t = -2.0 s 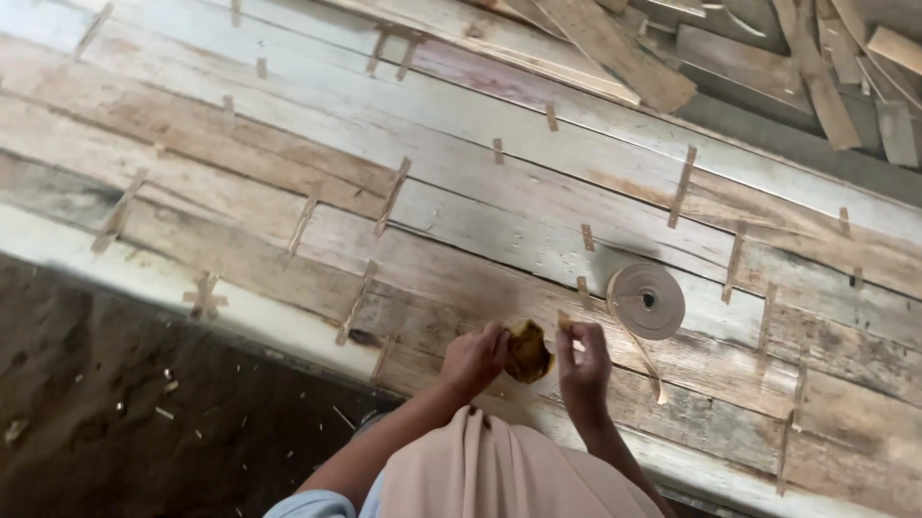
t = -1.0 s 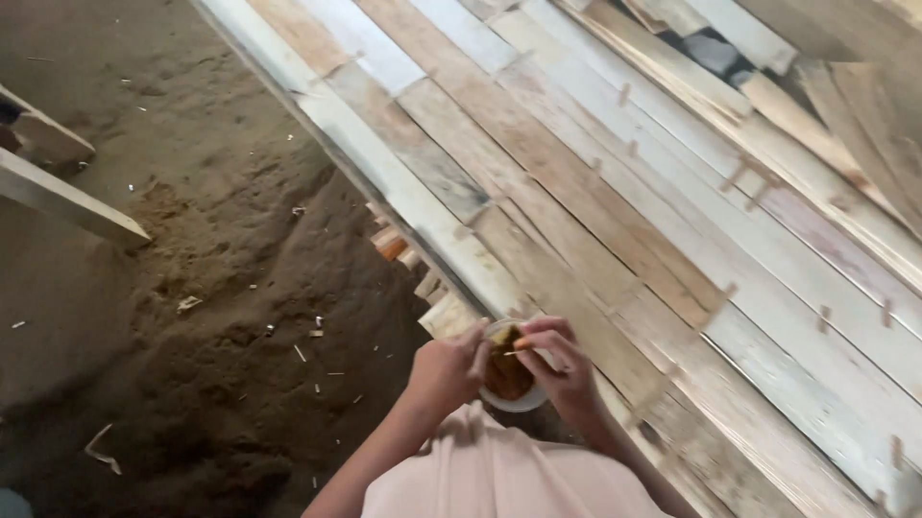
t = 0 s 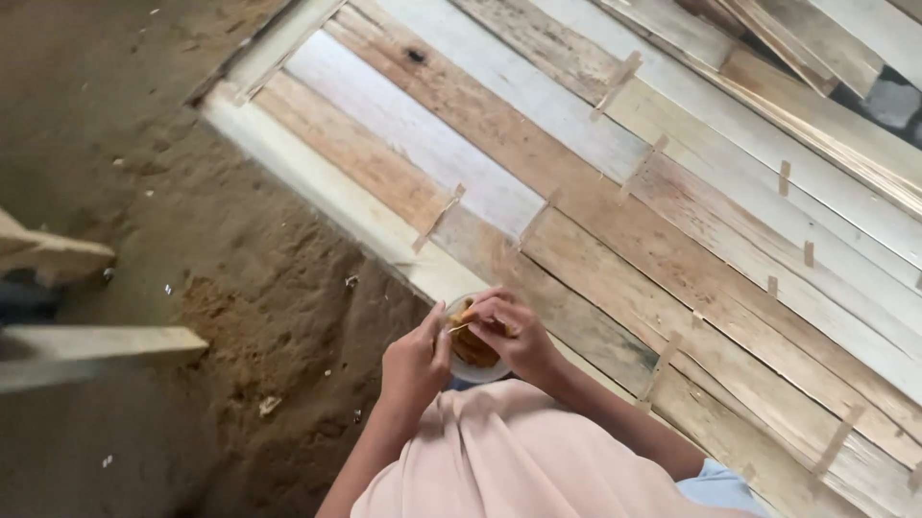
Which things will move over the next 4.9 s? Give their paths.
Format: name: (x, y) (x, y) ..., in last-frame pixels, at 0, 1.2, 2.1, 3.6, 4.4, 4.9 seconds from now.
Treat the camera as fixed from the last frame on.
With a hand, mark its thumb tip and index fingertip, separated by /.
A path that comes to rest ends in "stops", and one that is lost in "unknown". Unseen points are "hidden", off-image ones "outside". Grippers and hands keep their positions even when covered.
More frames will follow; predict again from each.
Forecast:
clear plastic cup with yellow-brown sponge: (477, 341) (421, 166) (421, 166) (421, 166) (430, 213) (421, 200)
short strip of brown paper tape: (460, 327) (468, 65) stops
left hand: (446, 335)/(444, 302) (428, 59)/(450, 28) (448, 58)/(457, 25) (442, 39)/(454, 14) (408, 136)/(419, 126) (385, 117)/(388, 120)
right hand: (468, 323)/(470, 321) (466, 59)/(483, 63) (486, 35)/(500, 24) (469, 1)/outside (429, 139)/(444, 131) (465, 150)/(473, 146)

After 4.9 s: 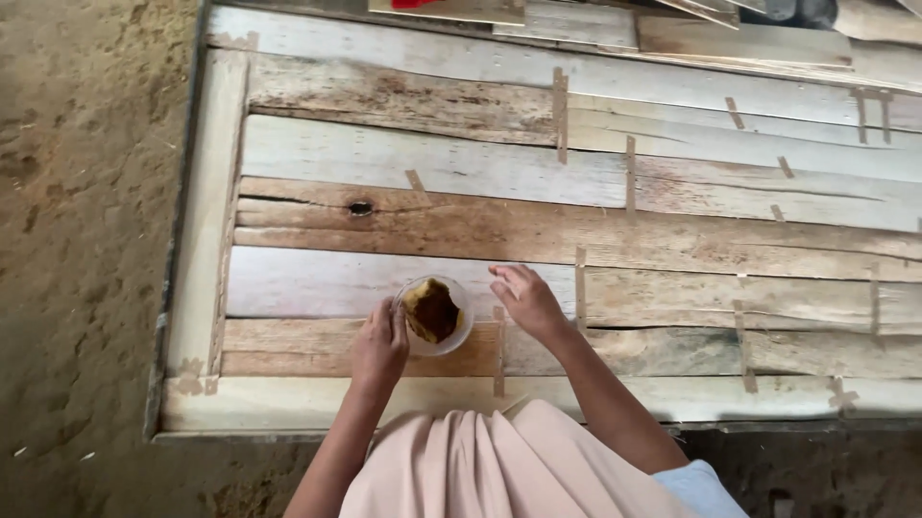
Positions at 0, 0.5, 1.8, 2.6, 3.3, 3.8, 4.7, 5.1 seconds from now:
clear plastic cup with yellow-brown sponge: (432, 315) (364, 349) stops
left hand: (401, 311)/(398, 306) (492, 179)/(484, 148) (537, 104)/(534, 72) (416, 209)/(426, 192) (383, 337)/(391, 307) (302, 334)/(302, 317) (246, 264)/(224, 248) (227, 267)/(209, 258)
right hand: (492, 284)/(491, 272) (590, 113)/(595, 103) (549, 26)/outside (503, 195)/(502, 184) (366, 168)/(372, 129) (292, 195)/(284, 169) (145, 153)/(118, 114) (134, 203)/(107, 149)

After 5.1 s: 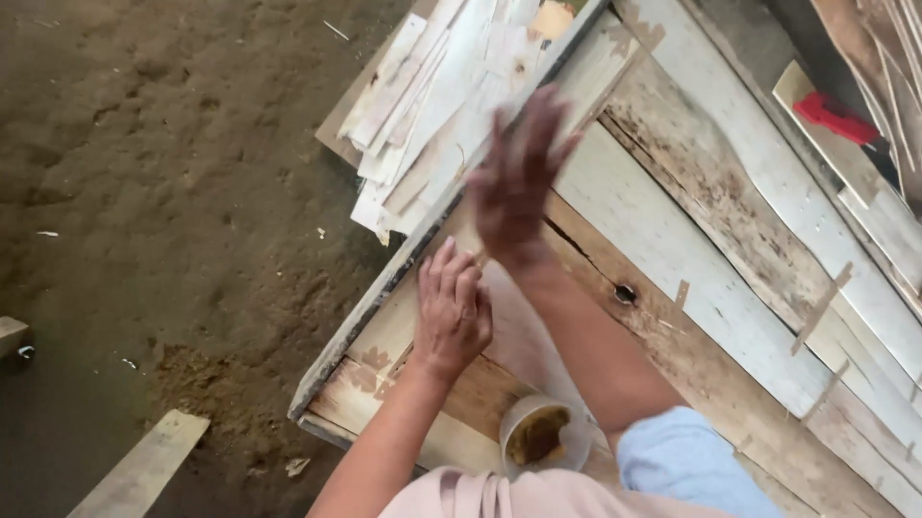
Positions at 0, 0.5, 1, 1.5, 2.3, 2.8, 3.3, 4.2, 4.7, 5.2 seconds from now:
left hand: (484, 289)/(477, 272) (490, 267)/(485, 240) (504, 255)/(505, 239) (503, 240)/(509, 227) (457, 262)/(470, 261) (468, 274)/(501, 250) (507, 254)/(517, 228) (504, 245)/(513, 228) (389, 320)/(415, 313) (489, 445)/(486, 420)
right hand: (467, 177)/(494, 97) (551, 200)/(554, 180) (558, 174)/(555, 167) (502, 110)/(521, 53) (442, 185)/(455, 128) (496, 128)/(532, 85) outside (619, 17)/outside (492, 160)/(501, 126) (566, 445)/(566, 406)

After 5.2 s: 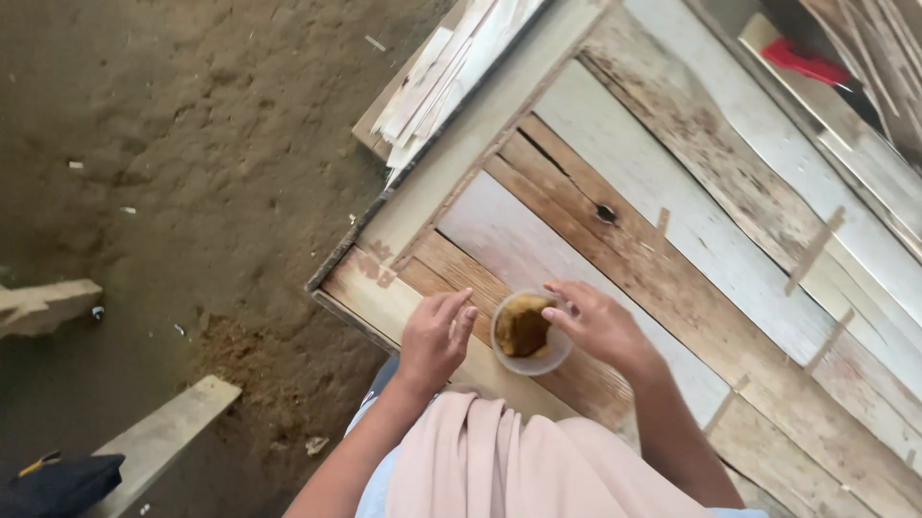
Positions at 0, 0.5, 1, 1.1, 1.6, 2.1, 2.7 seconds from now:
clear plastic cup with yellow-brown sponge: (530, 331) (565, 389) (588, 435) (593, 430) (586, 391) (670, 480) outside
left hand: (474, 310)/(473, 291) (549, 383)/(552, 370) (600, 434)/(603, 419) (609, 430)/(613, 415) (597, 389)/(604, 379) (699, 479)/(713, 472) outside
right hand: (543, 315)/(546, 288) (624, 405)/(617, 376) (664, 496)/(659, 471) (654, 495)/(653, 478) (622, 487)/(618, 483) outside outside

